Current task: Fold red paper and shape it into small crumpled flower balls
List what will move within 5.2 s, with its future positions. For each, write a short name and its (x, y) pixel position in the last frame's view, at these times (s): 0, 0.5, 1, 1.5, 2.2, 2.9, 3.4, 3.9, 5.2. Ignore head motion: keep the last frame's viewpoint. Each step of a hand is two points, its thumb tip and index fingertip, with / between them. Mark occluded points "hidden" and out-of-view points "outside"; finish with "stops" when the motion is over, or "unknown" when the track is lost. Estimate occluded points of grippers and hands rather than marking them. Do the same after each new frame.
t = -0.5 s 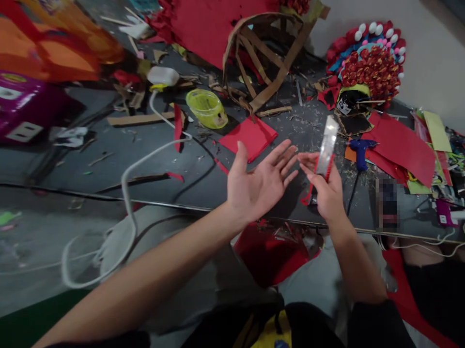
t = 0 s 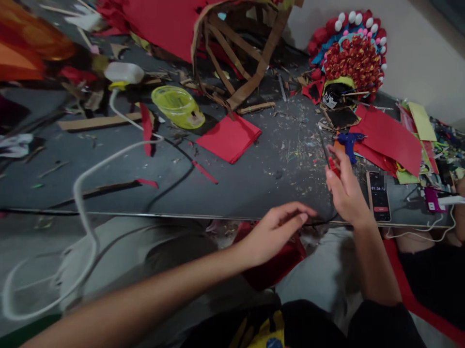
red utility knife: (332, 164) (303, 190) (300, 192) (299, 192) (301, 186) (300, 203) (314, 191) (331, 209) (330, 221)
left hand: (310, 213)/(316, 217) (314, 261)/(317, 267) (306, 232)/(310, 237) (305, 229)/(308, 234) (306, 226)/(310, 229) (274, 181)/(270, 187) (271, 208)/(275, 216) (289, 221)/(295, 230) (305, 242)/(315, 234)
right hand: (325, 178)/(325, 154) (307, 202)/(300, 186) (304, 205)/(294, 190) (303, 206)/(294, 189) (305, 202)/(296, 186) (309, 212)/(287, 202) (318, 203)/(310, 186) (332, 219)/(330, 200) (332, 235)/(328, 214)

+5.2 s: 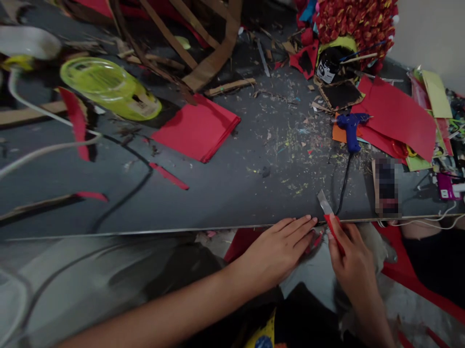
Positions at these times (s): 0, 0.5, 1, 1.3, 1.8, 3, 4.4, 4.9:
red utility knife: (331, 220) (328, 243) (332, 208) (323, 185) (321, 186) (318, 182) (323, 186) (323, 183)
left hand: (303, 247)/(315, 236) (295, 220)/(294, 220) (282, 221)/(275, 233) (280, 249)/(291, 252) (284, 248)/(292, 247) (287, 241)/(290, 243) stops
right hand: (334, 236)/(329, 213) (331, 253)/(315, 243) (335, 225)/(328, 203) (324, 197)/(320, 177) (323, 197)/(319, 179) (322, 197)/(320, 178) (326, 196)/(322, 177) (327, 196)/(321, 176)

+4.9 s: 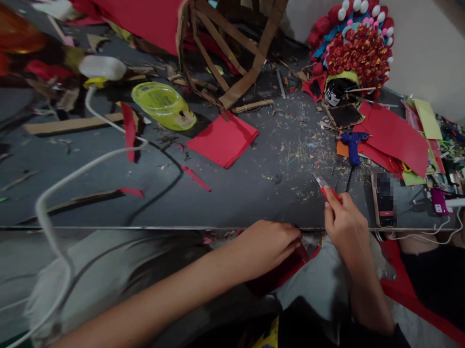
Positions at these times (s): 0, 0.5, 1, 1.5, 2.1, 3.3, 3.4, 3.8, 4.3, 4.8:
red utility knife: (328, 192) (326, 192) (323, 189) (311, 206) (309, 222) (305, 236) (305, 237) (304, 231) (341, 145) (337, 161)
red paper piece: (222, 139) (222, 139) (222, 139) (222, 139) (222, 139) (222, 139) (222, 139) (222, 139) (242, 131) (238, 132)
left hand: (295, 243)/(294, 248) (295, 243)/(294, 247) (294, 245)/(293, 248) (284, 197)/(280, 193) (280, 193)/(272, 206) (294, 201)/(290, 213) (293, 200)/(289, 214) (288, 194)/(285, 211) (253, 145)/(236, 130) (249, 142)/(220, 119)
right hand: (331, 205)/(326, 187) (330, 205)/(325, 187) (327, 203)/(323, 185) (318, 219)/(307, 204) (314, 232)/(299, 222) (311, 235)/(293, 229) (310, 236)/(292, 227) (308, 235)/(291, 230) (334, 157)/(332, 141) (333, 168)/(332, 155)

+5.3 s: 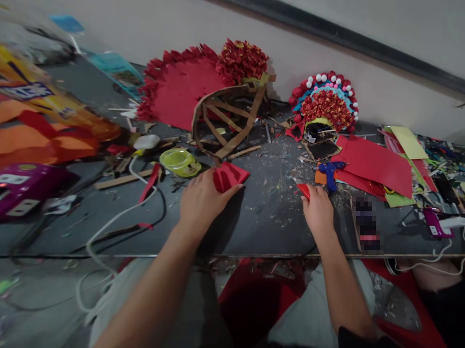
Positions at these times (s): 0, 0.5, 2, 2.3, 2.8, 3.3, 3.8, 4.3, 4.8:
red utility knife: (303, 189) (301, 187) (308, 199) stops
red paper piece: (229, 176) (227, 179) (286, 216) (279, 212) (282, 214) (286, 215) (277, 214) (265, 209) (263, 209)
left hand: (239, 184)/(215, 170) (221, 182)/(218, 180) (273, 222)/(282, 225) (269, 221)/(277, 223) (276, 223)/(281, 221) (283, 222)/(292, 212) (273, 219)/(289, 209) (266, 207)/(273, 214) (265, 204)/(264, 219)
right hand: (305, 197)/(306, 186) (300, 195)/(301, 186) (313, 181)/(303, 208) (275, 194)/(279, 183) (299, 185)/(290, 206) (290, 206)/(296, 195) (288, 209)/(279, 183) (257, 214)/(266, 181) (269, 211)/(258, 197)

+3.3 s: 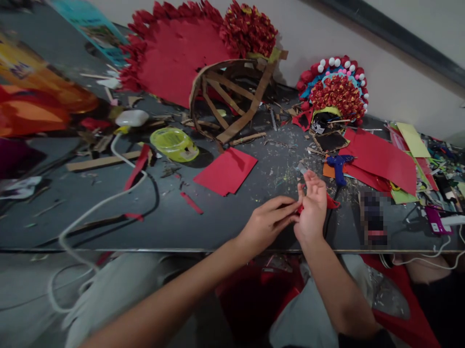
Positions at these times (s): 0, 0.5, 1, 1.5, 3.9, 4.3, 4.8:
red paper piece: (300, 208) (293, 207) (280, 201) (275, 200) (262, 180) stops
red paper piece: (226, 171) (226, 171) (226, 171) (226, 171) (230, 159) (232, 156) (277, 191)
left hand: (296, 216)/(304, 206) (286, 211)/(303, 201) (278, 199)/(285, 207) (277, 196)/(274, 211) (233, 175)/(229, 175) (224, 165)/(220, 163) (275, 193)/(279, 186)
right hand: (301, 199)/(309, 187) (305, 201)/(292, 174) (269, 206)/(279, 170) (278, 203)/(266, 188) (295, 260)/(281, 259) (279, 203)/(265, 199) (282, 195)/(274, 193)

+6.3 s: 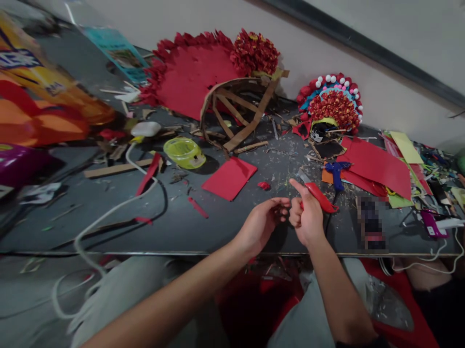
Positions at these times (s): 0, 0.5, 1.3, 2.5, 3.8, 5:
red paper piece: (306, 211) (307, 219) (289, 209) (285, 204) hidden hidden
red paper piece: (230, 178) (230, 178) (230, 178) (230, 178) (228, 175) (292, 204)
left hand: (281, 202)/(287, 204) (294, 212)/(298, 213) (290, 213)/(291, 220) (289, 203)/(289, 213) (228, 179)/(218, 166) (288, 211)/(295, 206)
right hand: (302, 188)/(293, 182) (308, 211)/(312, 207) (278, 214)/(273, 190) (292, 206)/(280, 186) (298, 199)/(288, 184) (299, 196)/(287, 195)

